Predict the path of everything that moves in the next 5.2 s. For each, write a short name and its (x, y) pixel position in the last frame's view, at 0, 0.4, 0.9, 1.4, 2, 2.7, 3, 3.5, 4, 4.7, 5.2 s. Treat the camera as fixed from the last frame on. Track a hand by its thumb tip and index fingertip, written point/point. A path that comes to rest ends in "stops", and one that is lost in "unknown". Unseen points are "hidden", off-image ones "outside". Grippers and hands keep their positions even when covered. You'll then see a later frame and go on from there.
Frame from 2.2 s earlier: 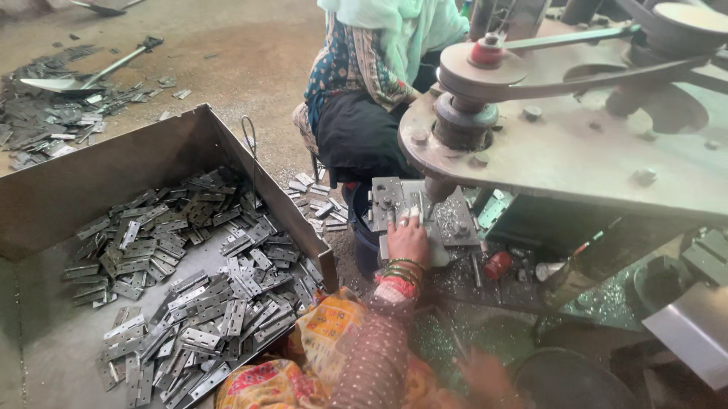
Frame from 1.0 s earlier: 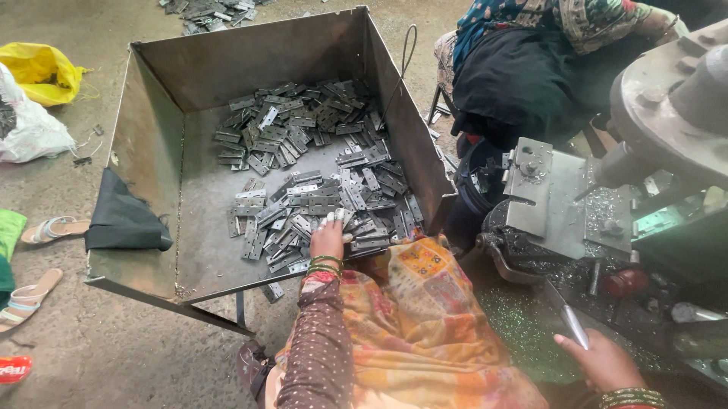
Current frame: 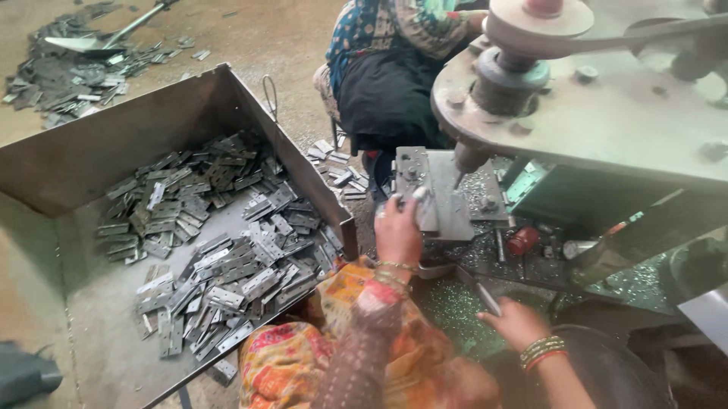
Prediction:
metal drill press lever handle: (487, 299) (487, 298) (479, 306) (477, 301) (481, 299) (482, 294) (478, 294) (482, 302) (477, 304) (470, 316) (471, 321)
steel hinge: (412, 203) (451, 220) (444, 194) (442, 189) (439, 178) (452, 221) (448, 189) (449, 216) (440, 201) (439, 185) (436, 180)
left hand: (413, 219)/(411, 199) (463, 238)/(450, 222) (451, 213)/(446, 202) (449, 213)/(443, 207) (449, 209)/(441, 206) (459, 244)/(460, 232) (448, 218)/(448, 205) (456, 232)/(448, 211) (452, 215)/(446, 206) (442, 208)/(440, 201) (441, 212)/(438, 205)
right hand: (478, 316)/(499, 318) (479, 317)/(499, 315) (476, 325)/(492, 322) (479, 322)/(494, 320) (480, 326)/(494, 320) (475, 319)/(491, 314) (473, 317)/(490, 314) (477, 321)/(493, 314) (479, 321)/(491, 319) (464, 330)/(477, 325) (463, 334)/(477, 322)

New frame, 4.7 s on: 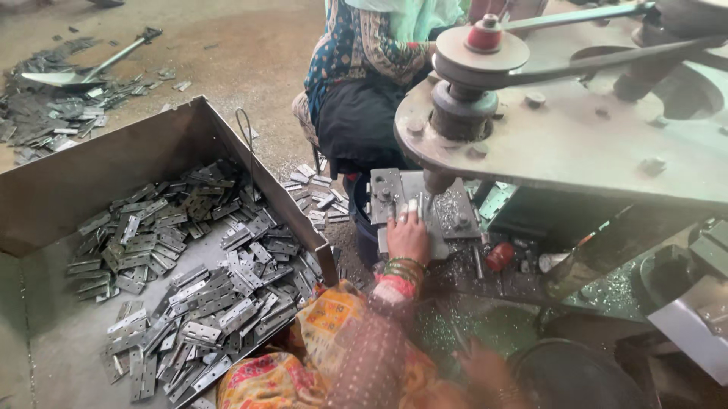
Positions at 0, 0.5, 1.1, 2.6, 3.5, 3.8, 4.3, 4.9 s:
metal drill press lever handle: (458, 336) (459, 341) (483, 321) (468, 315) (471, 316) (472, 319) (468, 336) (471, 333)
steel hinge: hidden hidden hidden (413, 231) (430, 233) (429, 233) (426, 221) (423, 214)
left hand: (422, 229)/(419, 223) (421, 234)/(418, 227) (386, 246)/(373, 232) (430, 248)/(416, 229) (444, 262)/(430, 245) (433, 258)/(427, 237) (430, 242)/(426, 226) (429, 238)/(426, 233)
right hand: (452, 351)/(466, 345) (452, 355)/(465, 342) (477, 339)/(495, 337) (466, 341)/(484, 336) (466, 338)/(483, 338) (464, 338)/(483, 333) (462, 353)/(478, 356) (468, 355)/(484, 351)

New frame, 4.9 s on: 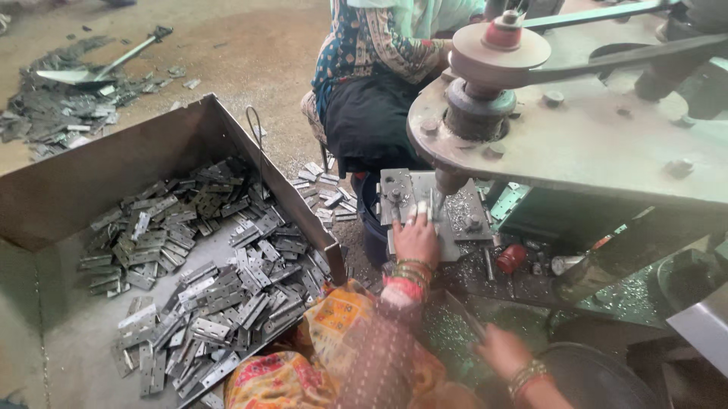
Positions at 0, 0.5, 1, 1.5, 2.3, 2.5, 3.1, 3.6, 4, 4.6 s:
metal drill press lever handle: (473, 324) (472, 310) (472, 318) (472, 311) (469, 315) (470, 327) (469, 316) (470, 319) (487, 313) (491, 319)
steel hinge: (427, 206) (428, 195) (427, 206) (436, 225) (432, 214) (430, 207) (425, 196) (420, 193) hidden hidden
left hand: (432, 230)/(429, 224) (432, 218)/(429, 213) (437, 231)/(432, 229) (451, 235)/(445, 225) (437, 232)/(433, 220) (437, 230)/(432, 222) (431, 227)/(427, 221) (426, 217)/(423, 211) (370, 238)/(350, 226) (269, 286)/(265, 270)
right hand: (470, 346)/(485, 342) (472, 330)/(488, 327) (470, 338)/(485, 337) (467, 332)/(483, 326) (467, 338)/(481, 336) (462, 343)/(475, 335) (467, 338)/(481, 338) (466, 341)/(484, 336) (478, 330)/(494, 326) (482, 337)/(499, 335)

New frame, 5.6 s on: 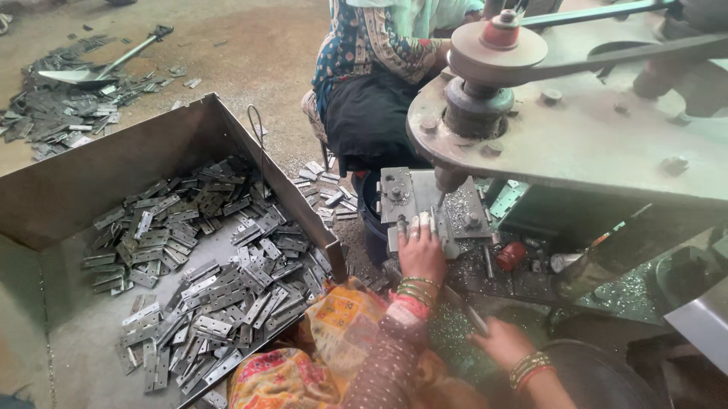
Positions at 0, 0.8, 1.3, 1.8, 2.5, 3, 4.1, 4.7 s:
metal drill press lever handle: (475, 318) (472, 333) (475, 333) (474, 330) (472, 313) (477, 320) (469, 330) (481, 322)
steel hinge: (429, 224) (430, 215) (430, 209) (428, 204) (425, 219) (436, 238) (422, 212) (428, 184)
left hand: (438, 245)/(431, 232) (436, 235)/(432, 227) (440, 229)/(432, 217) (438, 228)/(433, 226) (437, 236)/(433, 226) (456, 255)/(438, 235) (433, 233)/(427, 230) (436, 219)/(431, 208)
right hand: (472, 338)/(488, 335) (466, 349)/(477, 339) (466, 350)/(477, 344) (470, 346)/(486, 346) (467, 335)/(482, 330) (469, 338)/(485, 335) (466, 349)/(482, 347) (480, 345)/(496, 342)

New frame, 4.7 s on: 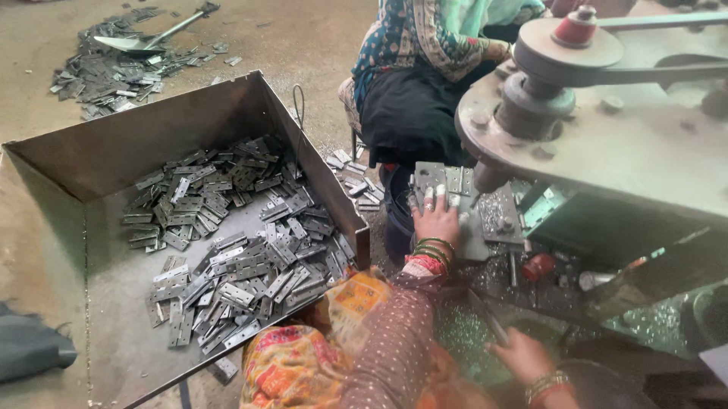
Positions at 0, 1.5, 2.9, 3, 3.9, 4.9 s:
metal drill press lever handle: (495, 327) (491, 330) (485, 333) (483, 338) (491, 322) (492, 326)
steel hinge: hidden (466, 236) (454, 196) (455, 195) (464, 245) (458, 220)
left hand: (462, 218)/(457, 207) (472, 262)/(472, 236) (459, 218)/(456, 213) (460, 215)/(458, 212) (469, 263)/(467, 244) (464, 242)/(459, 215)
right hand: (491, 350)/(508, 349) (485, 347)/(499, 340) (479, 345)/(494, 343) (476, 344)/(488, 345) (483, 339)/(500, 335) (485, 346)/(502, 343)

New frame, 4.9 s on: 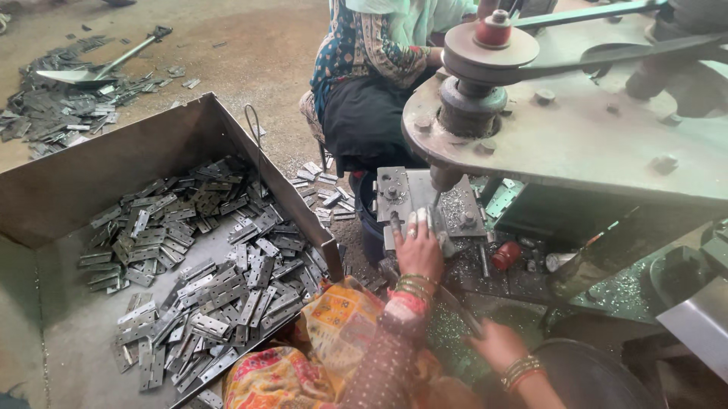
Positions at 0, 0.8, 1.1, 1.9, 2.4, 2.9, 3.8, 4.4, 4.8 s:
metal drill press lever handle: (471, 322) (467, 328) (461, 334) (469, 323) (492, 323) (486, 318) (483, 321) (477, 321) (473, 323)
steel hinge: (425, 222) (425, 214) (420, 203) (412, 176) hidden hidden hidden hidden hidden
steel hinge: hidden hidden hidden hidden hidden hidden (267, 299) (305, 259) (433, 232)
left hand: (433, 242)/(426, 217) (430, 234)/(427, 224) (429, 227)/(424, 221) (420, 215)/(410, 205) (286, 274)/(264, 269) (276, 310)/(254, 296) (298, 308)/(270, 291) (305, 280)/(303, 267) (447, 254)/(438, 231)
right hand: (466, 342)/(482, 337) (460, 342)/(472, 340) (458, 349)/(473, 343) (467, 345)/(485, 340) (478, 339)/(497, 334) (479, 338)/(494, 335) (474, 336)/(492, 340) (470, 338)/(487, 337) (468, 340)/(485, 339)

